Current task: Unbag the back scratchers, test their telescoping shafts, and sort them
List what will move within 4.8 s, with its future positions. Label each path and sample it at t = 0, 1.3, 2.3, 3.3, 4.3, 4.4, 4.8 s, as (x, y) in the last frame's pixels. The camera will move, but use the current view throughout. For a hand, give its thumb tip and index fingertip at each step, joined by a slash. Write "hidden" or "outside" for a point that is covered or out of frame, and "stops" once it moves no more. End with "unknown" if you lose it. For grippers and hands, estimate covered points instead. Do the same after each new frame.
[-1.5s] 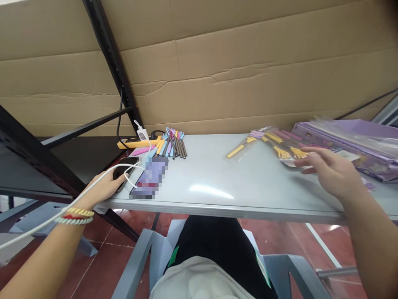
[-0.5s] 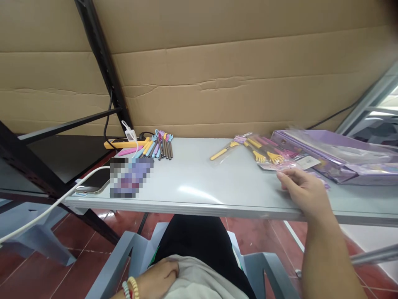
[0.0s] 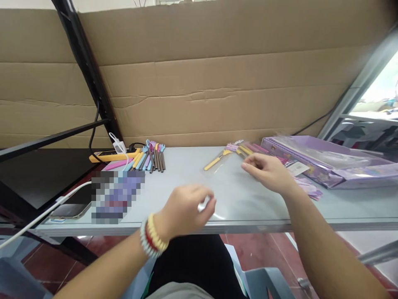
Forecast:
yellow telescoping back scratcher: (218, 159) (216, 159) (224, 159) (191, 154) (198, 158) (199, 157) (193, 153)
clear plastic sleeve: (221, 160) (217, 163) (226, 161) (190, 152) (200, 157) (201, 156) (195, 154)
yellow handle grip: (212, 164) (212, 163) (224, 166) (206, 164) (206, 170) (205, 169) (201, 164)
small pink label card: (232, 147) hidden hidden (162, 138) (183, 138) (186, 136) (178, 131)
left hand: (212, 198)/(211, 202) (202, 175)/(208, 169) (223, 175)/(222, 174) (186, 139)/(184, 144) (211, 164)/(205, 161) (212, 165)/(206, 161) (204, 158)/(200, 156)
right hand: (241, 164)/(245, 168) (219, 164)/(216, 156) unknown

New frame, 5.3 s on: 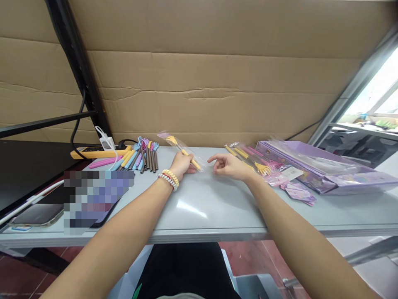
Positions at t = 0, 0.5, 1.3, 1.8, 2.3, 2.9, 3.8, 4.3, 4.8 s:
yellow telescoping back scratcher: (184, 152) (183, 148) (191, 154) (196, 152) (196, 151) (200, 160) (234, 139) (204, 156) (202, 167)
clear plastic sleeve: (183, 150) (178, 145) (183, 154) (181, 154) (184, 142) (179, 149) (186, 152) (200, 167) (183, 159)
yellow handle grip: (193, 161) (197, 156) (205, 157) (206, 155) (207, 160) (212, 167) (240, 148) (212, 162) (211, 170)
small pink label card: (164, 135) (153, 133) (161, 149) (162, 149) (167, 120) (157, 131) hidden hidden (172, 149)
left hand: (193, 155)/(192, 156) (195, 151)/(191, 151) (198, 153)/(199, 157) (186, 152)/(188, 153) (189, 148)/(190, 149) (179, 142)/(181, 146) (173, 143)/(175, 143) (209, 168)/(201, 172) (195, 160)/(188, 164)
right hand: (215, 173)/(208, 165) (211, 168)/(208, 168) (211, 161)/(210, 166) (218, 161)/(217, 164) (209, 170)/(219, 174) (220, 176)/(222, 177) (231, 154)/(234, 157) (203, 176)/(212, 170) (207, 177)/(209, 177)

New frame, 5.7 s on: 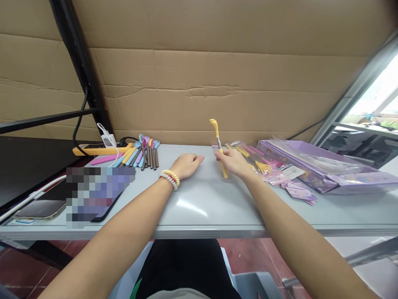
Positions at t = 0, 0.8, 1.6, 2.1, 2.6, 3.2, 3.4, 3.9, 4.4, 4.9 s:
yellow telescoping back scratcher: (220, 148) (213, 152) (224, 143) (227, 146) (224, 142) (217, 145) (219, 145) (222, 147) (219, 146) (220, 152)
yellow handle grip: (224, 166) (200, 156) hidden hidden hidden hidden hidden hidden (171, 154) (188, 154)
left hand: (204, 155)/(197, 167) (202, 158)/(202, 158) (187, 144)/(187, 146) (166, 141)/(169, 141) (161, 140)/(166, 140) (164, 142)/(165, 141) (171, 143)/(170, 143) (186, 151)/(186, 151) (196, 153)/(193, 159) (217, 156)/(216, 161)
right hand: (215, 153)/(218, 162) (222, 145)/(219, 147) (276, 132)/(274, 142) (326, 142)/(318, 154) (315, 147)/(313, 150) (300, 150)/(300, 150) (300, 148)/(296, 148) (291, 143)/(284, 147) (264, 131)/(259, 140) (229, 142)/(225, 149)

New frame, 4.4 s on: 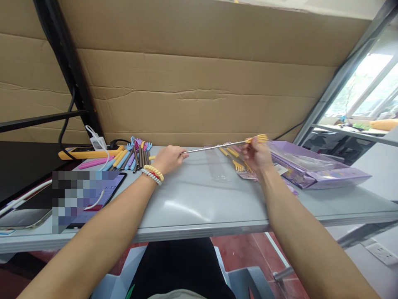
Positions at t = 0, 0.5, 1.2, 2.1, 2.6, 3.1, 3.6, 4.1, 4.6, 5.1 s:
yellow telescoping back scratcher: (210, 148) (210, 153) (216, 146) (212, 152) (221, 156) (248, 157) (226, 153) (224, 149) (227, 152) (228, 151)
yellow handle grip: (163, 156) (180, 155) (206, 153) (203, 158) (208, 163) (182, 156) (189, 156) (188, 159) (189, 162) (180, 158)
left hand: (187, 154)/(185, 160) (208, 157)/(207, 162) (205, 158)/(205, 161) (212, 176)/(200, 161) (212, 170)/(202, 164) (193, 156)/(180, 167) (187, 156)/(193, 156) (190, 158)/(194, 160) (190, 161)/(195, 163) (184, 161)/(187, 160)
right hand: (251, 133)/(247, 141) (218, 144)/(215, 150) (222, 130)/(221, 140) (204, 143)/(205, 148) (214, 147)/(223, 154) (250, 146)/(255, 155) (236, 144)/(231, 144) (256, 142)/(229, 151) (262, 146)/(235, 156) (259, 143)/(234, 156)

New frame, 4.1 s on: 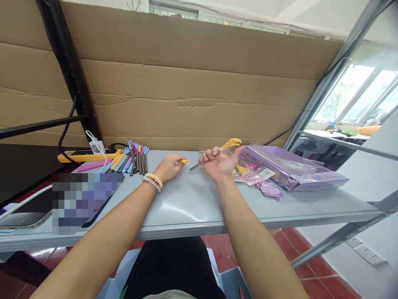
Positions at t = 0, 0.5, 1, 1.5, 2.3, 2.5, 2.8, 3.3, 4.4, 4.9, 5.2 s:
yellow telescoping back scratcher: (215, 154) (218, 156) (218, 156) (217, 155) (201, 153) (201, 158) (199, 162) (201, 158) (205, 156) (196, 161) (137, 139)
yellow handle grip: (181, 163) (182, 165) (174, 162) (182, 156) (178, 153) (148, 145) hidden hidden (112, 162) stops
left hand: (184, 162)/(188, 163) (184, 164)/(188, 166) (178, 164)/(182, 163) (187, 156)/(187, 161) (180, 155)/(179, 157) (150, 150)/(146, 151) (120, 152)/(111, 150) (120, 154)/(113, 152) (193, 164)/(192, 168) (184, 164)/(188, 163) (136, 147)/(135, 145)
right hand: (243, 147)/(219, 155) (249, 151)/(225, 160) (245, 148)/(224, 160) (241, 144)/(223, 159) (201, 156)/(198, 153) (201, 159)/(200, 158) (199, 165)/(199, 165) (202, 164)/(198, 162) (214, 143)/(214, 149) (208, 155)/(206, 157) (206, 155)/(209, 153)

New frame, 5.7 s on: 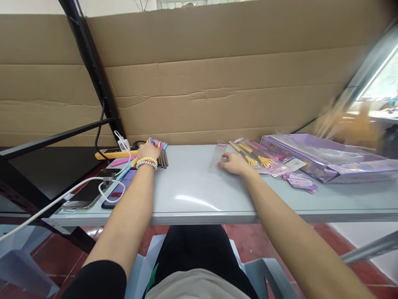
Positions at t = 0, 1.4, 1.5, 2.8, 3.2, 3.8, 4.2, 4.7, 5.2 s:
clear plastic sleeve: (219, 160) (219, 172) (218, 181) (196, 212) (192, 208) (198, 209) (208, 211) (200, 210) (205, 215)
small pink label card: (222, 145) (219, 150) (210, 154) (215, 167) (212, 163) (211, 164) (213, 162) (228, 149) (223, 154)
left hand: (159, 148)/(152, 149) (222, 172)/(217, 179) (215, 162)/(211, 169) (210, 167)/(210, 157) (207, 163)/(209, 156) (208, 162)/(215, 156) (209, 167)/(213, 150) (205, 168)/(213, 155) (208, 165)/(209, 168)
right hand: (219, 164)/(222, 157) (217, 166)/(218, 160) (213, 167)/(214, 169) (222, 157)/(214, 158) (218, 159)/(216, 159) (214, 161)/(213, 163) (214, 161)/(216, 162) (229, 147)/(233, 144) (225, 153)/(224, 151)

